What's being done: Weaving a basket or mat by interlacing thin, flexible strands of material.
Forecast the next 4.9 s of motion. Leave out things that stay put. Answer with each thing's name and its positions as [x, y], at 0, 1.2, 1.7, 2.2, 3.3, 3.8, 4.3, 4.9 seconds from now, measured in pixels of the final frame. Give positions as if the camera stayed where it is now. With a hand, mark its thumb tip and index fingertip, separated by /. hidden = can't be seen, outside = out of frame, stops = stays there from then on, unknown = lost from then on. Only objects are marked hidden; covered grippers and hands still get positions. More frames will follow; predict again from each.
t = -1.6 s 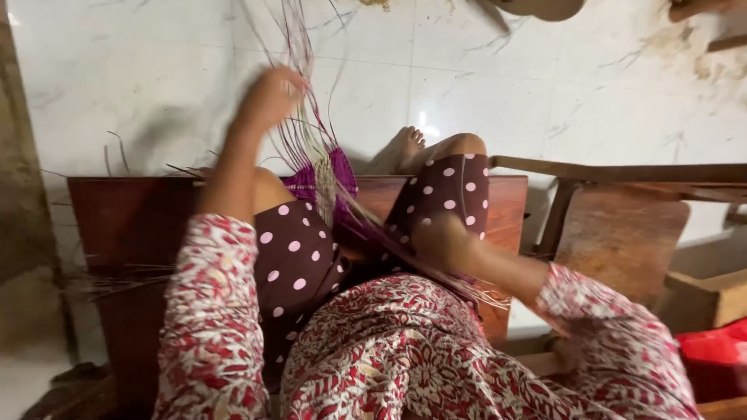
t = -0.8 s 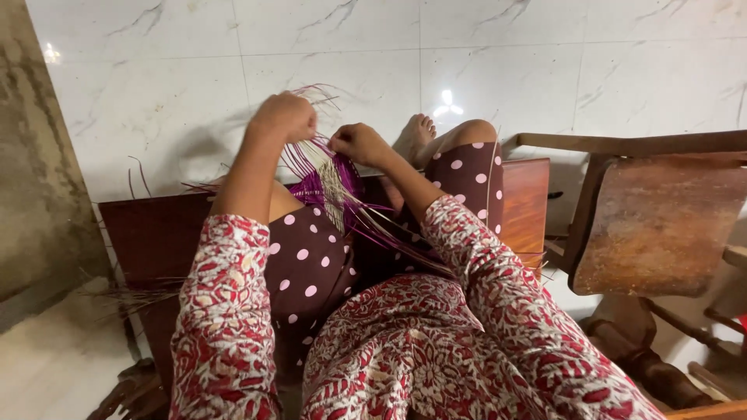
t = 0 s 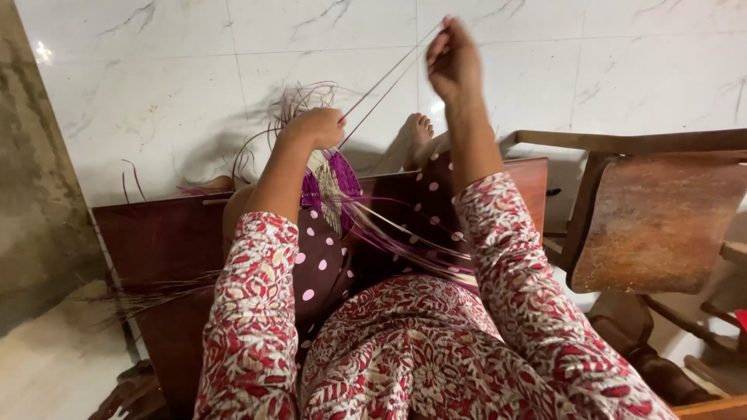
left hand: [340, 128]/[338, 134] [335, 155]/[336, 153] [334, 152]/[331, 140] [339, 138]/[336, 142] [343, 136]/[335, 140] [340, 149]/[341, 148] [326, 128]/[325, 128] [343, 137]/[348, 146]
right hand: [448, 17]/[446, 23] [349, 135]/[346, 138] [340, 143]/[338, 150] [457, 26]/[461, 35] [425, 45]/[424, 48] [352, 126]/[352, 124] [332, 136]/[335, 142] [397, 60]/[397, 65]

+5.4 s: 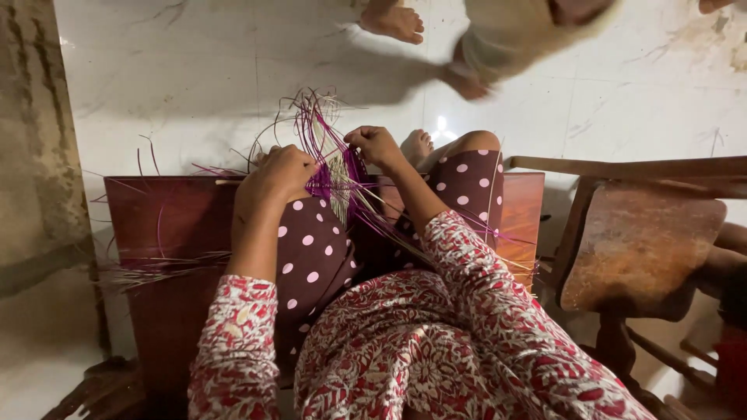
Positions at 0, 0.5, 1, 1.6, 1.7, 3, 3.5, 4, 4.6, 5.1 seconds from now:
purple and cream woven piece with loose strands: [336, 181] [336, 183] [333, 193] [340, 188] [341, 184] [339, 184] [340, 187] [339, 189] [337, 195] [344, 196]
left hand: [315, 163]/[322, 173] [311, 172]/[314, 174] [273, 162]/[274, 161] [302, 171]/[302, 173] [304, 176]/[306, 181] [304, 171]/[303, 173] [306, 168]/[303, 168] [308, 161]/[305, 159] [246, 195]/[228, 200] [237, 232]/[243, 226]
right hand: [347, 138]/[347, 141] [335, 147]/[335, 143] [305, 157]/[303, 156] [306, 158]/[312, 156] [309, 144]/[309, 144] [353, 140]/[352, 146] [355, 148]/[349, 142] [354, 150]/[350, 143] [364, 159]/[361, 150] [368, 164]/[364, 157]

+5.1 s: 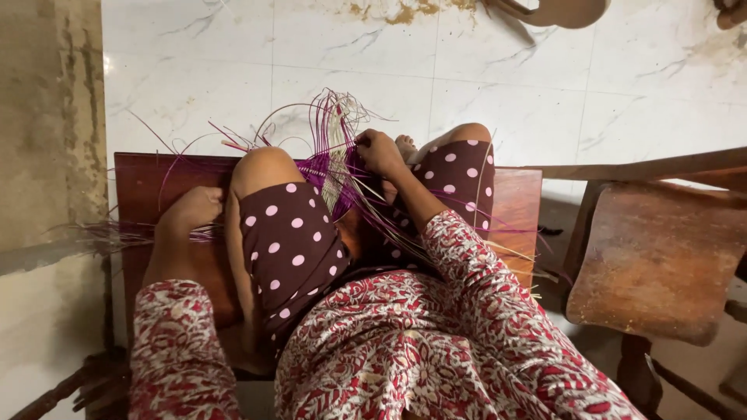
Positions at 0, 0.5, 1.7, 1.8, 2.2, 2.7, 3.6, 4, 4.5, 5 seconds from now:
purple and cream woven piece with loose strands: [333, 181] [339, 175] [327, 167] [333, 165] [330, 169] [336, 164] [336, 165] [336, 165] [340, 168] [329, 175]
left hand: [226, 209]/[232, 205] [275, 124]/[277, 132] [300, 138]/[305, 147] [304, 139]/[314, 146] [305, 129]/[312, 142] [315, 155]/[315, 159] [312, 146]/[315, 159] [311, 147]/[318, 159] [317, 149]/[316, 161] [308, 138]/[308, 145]
right hand: [356, 150]/[354, 144] [360, 152]/[358, 144] [295, 134]/[297, 140] [312, 130]/[319, 131] [304, 136]/[308, 135] [315, 127]/[322, 138] [318, 152]/[325, 156] [315, 149]/[324, 145] [322, 150]/[331, 155] [301, 175]/[312, 172]

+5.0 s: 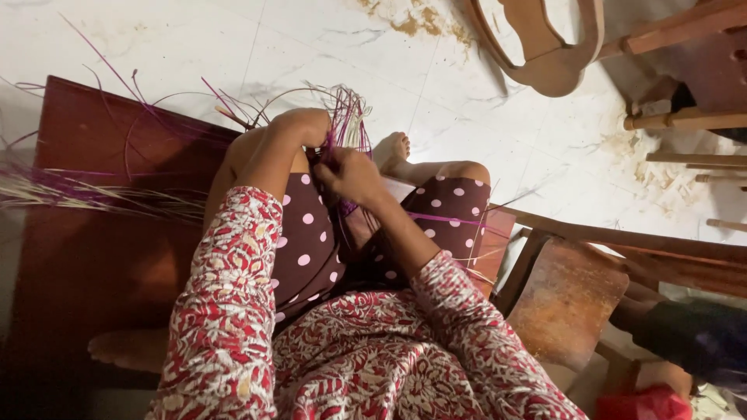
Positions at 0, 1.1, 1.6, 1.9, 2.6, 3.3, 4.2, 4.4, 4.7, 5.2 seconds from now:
left hand: [323, 136]/[315, 141] [327, 148]/[325, 157] [331, 152]/[328, 158] [333, 151]/[327, 157] [334, 147]/[327, 156] [334, 151]/[329, 163] [327, 160]/[319, 166] [331, 158]/[324, 158] stops
right hand: [314, 176]/[321, 174] [334, 146]/[344, 147] [338, 157]/[347, 164] [344, 146]/[353, 144] [342, 141]/[345, 148] [344, 133]/[346, 135] [329, 169]/[341, 163] [336, 163]/[341, 172] [341, 156]/[349, 159] [331, 166]/[346, 158]

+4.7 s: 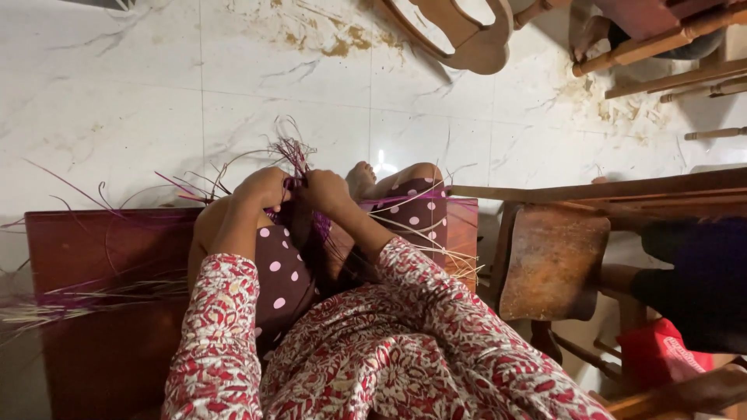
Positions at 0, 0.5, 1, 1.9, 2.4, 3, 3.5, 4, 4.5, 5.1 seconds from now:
left hand: [290, 197]/[285, 203] [288, 193]/[285, 198] [288, 191]/[285, 192] [294, 189]/[289, 194] stops
right hand: [298, 192]/[307, 191] [292, 203]/[304, 190] [288, 180]/[296, 178] [297, 184]/[302, 179] [313, 188]/[319, 188] [305, 191]/[310, 188] [311, 199]/[319, 199] [306, 187]/[310, 180] [316, 189]/[321, 190] [309, 191]/[311, 181]

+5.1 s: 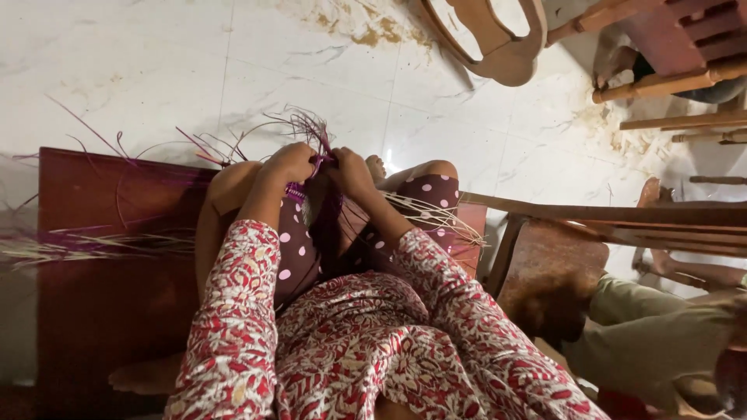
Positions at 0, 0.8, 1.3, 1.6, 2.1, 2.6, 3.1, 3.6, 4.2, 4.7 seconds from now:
right hand: [325, 171]/[327, 162] [326, 165]/[328, 154] [328, 166]/[330, 159] [326, 162]/[332, 157] [320, 182]/[326, 178] [320, 161]/[325, 158] [331, 185]/[336, 179] [328, 166]/[332, 160] [326, 165]/[331, 173] [330, 162]/[333, 156]

